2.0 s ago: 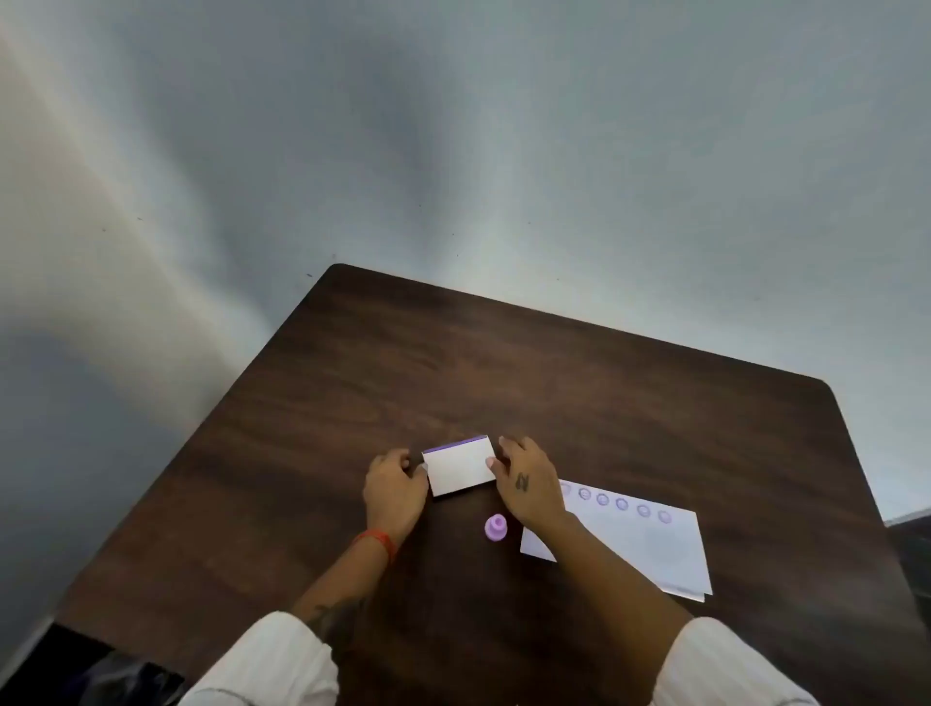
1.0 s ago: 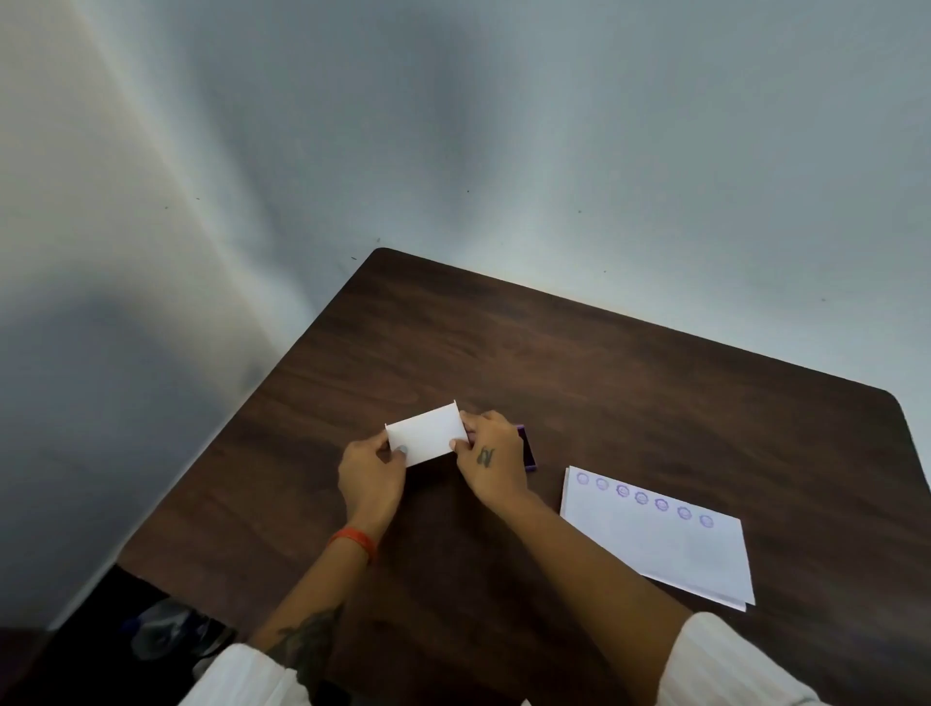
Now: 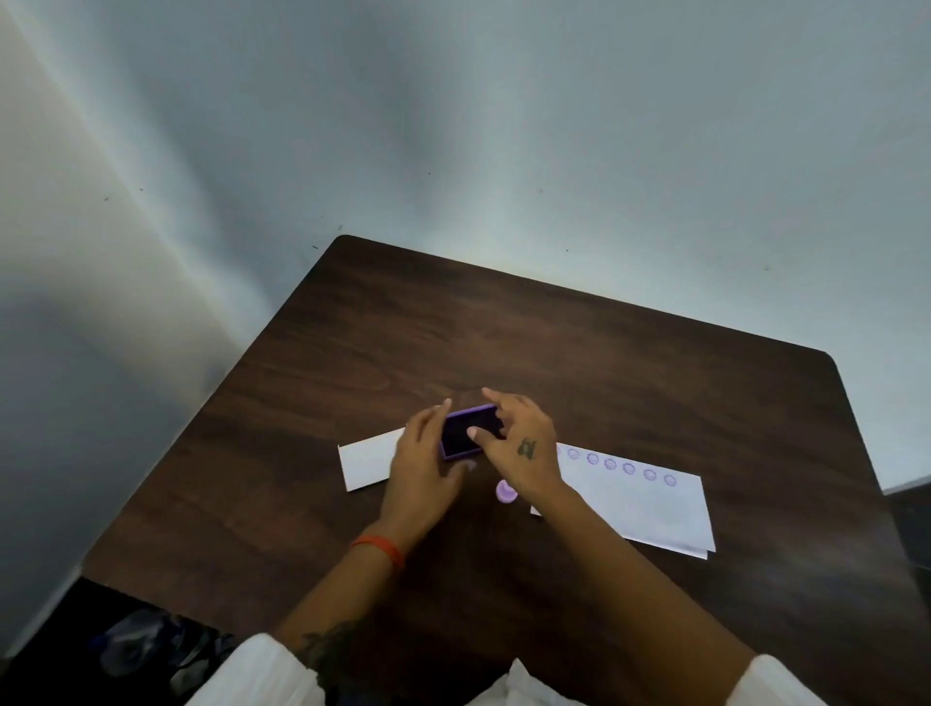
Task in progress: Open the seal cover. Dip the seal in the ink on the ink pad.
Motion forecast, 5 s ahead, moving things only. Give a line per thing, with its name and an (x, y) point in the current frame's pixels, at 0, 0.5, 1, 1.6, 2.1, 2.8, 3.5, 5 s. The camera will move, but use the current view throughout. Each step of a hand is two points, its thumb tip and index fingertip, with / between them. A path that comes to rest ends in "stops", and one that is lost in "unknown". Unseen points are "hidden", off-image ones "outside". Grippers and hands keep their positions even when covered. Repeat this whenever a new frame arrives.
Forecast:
small purple seal stamp: (508, 488) (510, 488) (521, 468) (525, 472) (526, 470) (543, 463) (541, 448) (456, 436)
round purple seal cap: (505, 495) (507, 497) (509, 474) (512, 477) (514, 476) (504, 479) (500, 486) (500, 486)
left hand: (469, 461)/(447, 397) (506, 499)/(508, 479) (516, 480)/(513, 459) (521, 482)/(515, 467) (523, 476)/(515, 464) (510, 495)/(513, 471) (478, 464)/(465, 433) (461, 450)/(439, 408)
right hand: (470, 429)/(484, 388) (503, 476)/(508, 486) (511, 469)/(517, 457) (515, 469)/(520, 460) (516, 463)/(522, 462) (551, 476)/(540, 457) (552, 458)/(548, 441) (466, 442)/(450, 419)

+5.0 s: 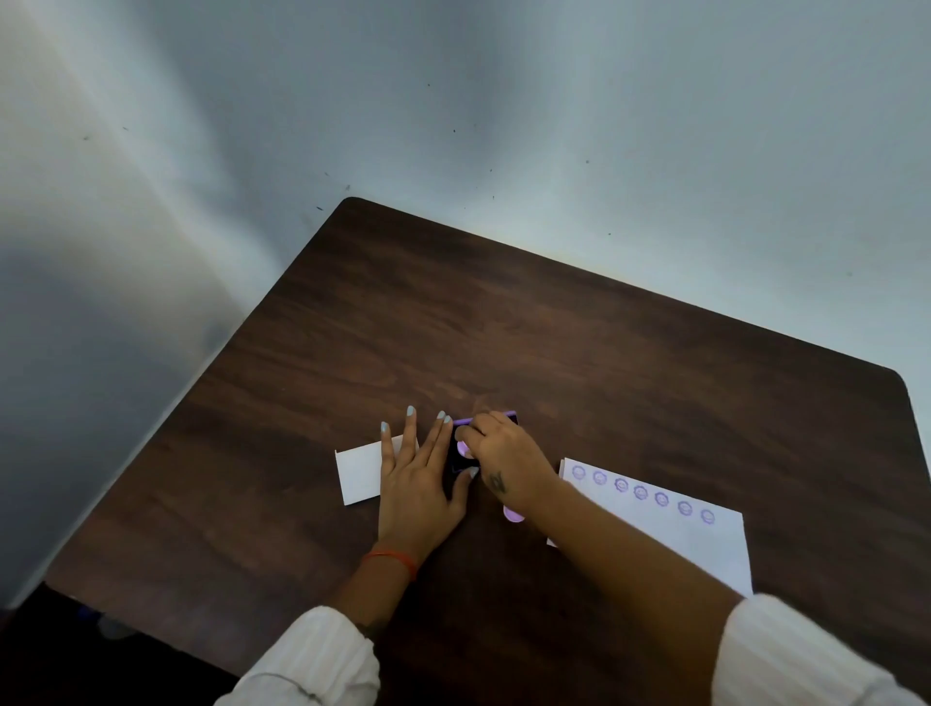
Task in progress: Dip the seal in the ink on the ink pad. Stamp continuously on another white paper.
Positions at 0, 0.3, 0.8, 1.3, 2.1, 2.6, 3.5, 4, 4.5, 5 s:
small purple seal stamp: (467, 447) (469, 441) (474, 432) hidden hidden (509, 432) (803, 585) (786, 544) (730, 521) (722, 520)
left hand: (473, 466)/(450, 414) (470, 468)/(451, 413) (471, 465)/(451, 416) (473, 465)/(451, 413) (472, 467)/(451, 413) (471, 466)/(448, 417) (697, 550)/(689, 492) stops
right hand: (479, 457)/(462, 429) (467, 459)/(453, 422) (488, 431)/(478, 428) (473, 452)/(464, 419) (470, 453)/(458, 418) (505, 434)/(498, 422) (796, 594)/(792, 579) (777, 541)/(786, 532) (731, 533)/(739, 502) (724, 534)/(733, 496)

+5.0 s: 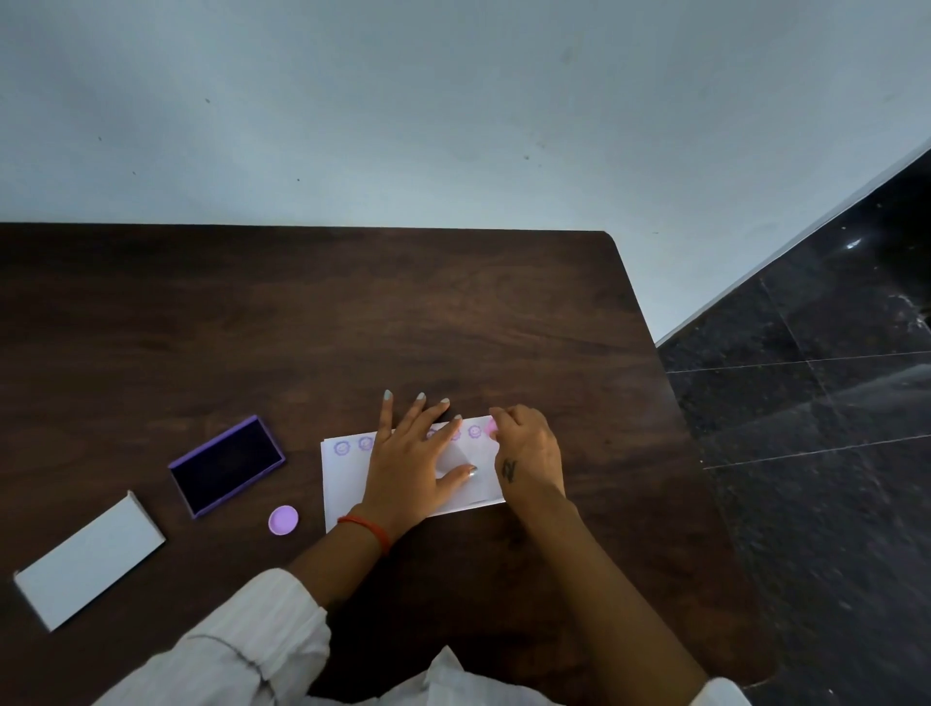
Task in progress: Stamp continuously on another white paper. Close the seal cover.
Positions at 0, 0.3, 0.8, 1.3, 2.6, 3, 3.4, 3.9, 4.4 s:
small purple seal stamp: (493, 426) (493, 427) (492, 428) (492, 430) (424, 500) (403, 508) (369, 509) (287, 534) (288, 540)
round purple seal cap: (282, 520) (282, 520) (282, 520) (282, 520) (282, 520) (285, 519) (283, 526) (259, 548) (261, 554)
left hand: (473, 468)/(457, 419) (473, 467)/(456, 419) (473, 465)/(455, 419) (473, 467)/(456, 419) (311, 523)/(276, 478) (304, 518)/(292, 492) (297, 526)/(284, 496) (293, 542)/(272, 508) (295, 555)/(262, 507)
right hand: (497, 439)/(497, 401) (498, 440)/(493, 407) (494, 437)/(487, 408) (499, 438)/(489, 412) (428, 512)/(417, 497) (406, 519)/(395, 507) (373, 520)/(362, 504) (276, 532)/(274, 519) (266, 549)/(265, 525)

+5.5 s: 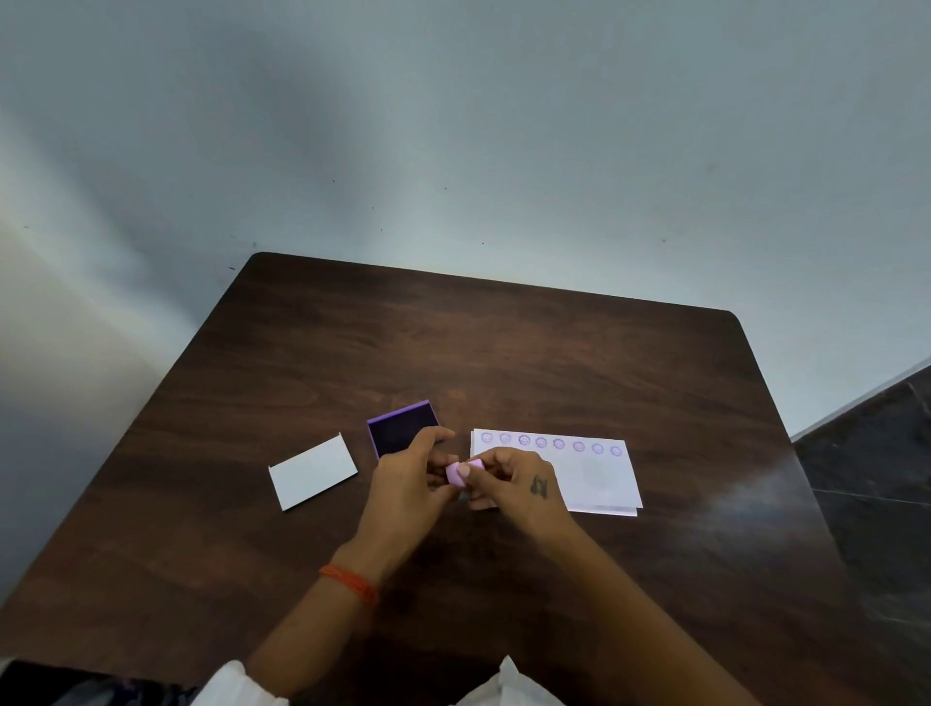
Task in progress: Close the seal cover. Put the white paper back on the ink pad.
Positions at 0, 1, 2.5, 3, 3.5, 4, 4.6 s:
small white paper card: (313, 472) (313, 472) (312, 468) (347, 436) (399, 426) (406, 436) (406, 432)
small purple seal stamp: (468, 470) (446, 471) stops
left hand: (470, 472)/(454, 428) (425, 502)/(418, 453) (286, 486)/(269, 466) (320, 444)/(301, 435) (373, 443)/(355, 422) (378, 458)/(365, 430) (373, 452)/(362, 429)
right hand: (457, 466)/(461, 465) (440, 462)/(445, 474) (333, 480)/(345, 429) (374, 434)/(383, 394) (426, 422)/(435, 391) (431, 431)/(440, 405) (429, 426)/(436, 403)

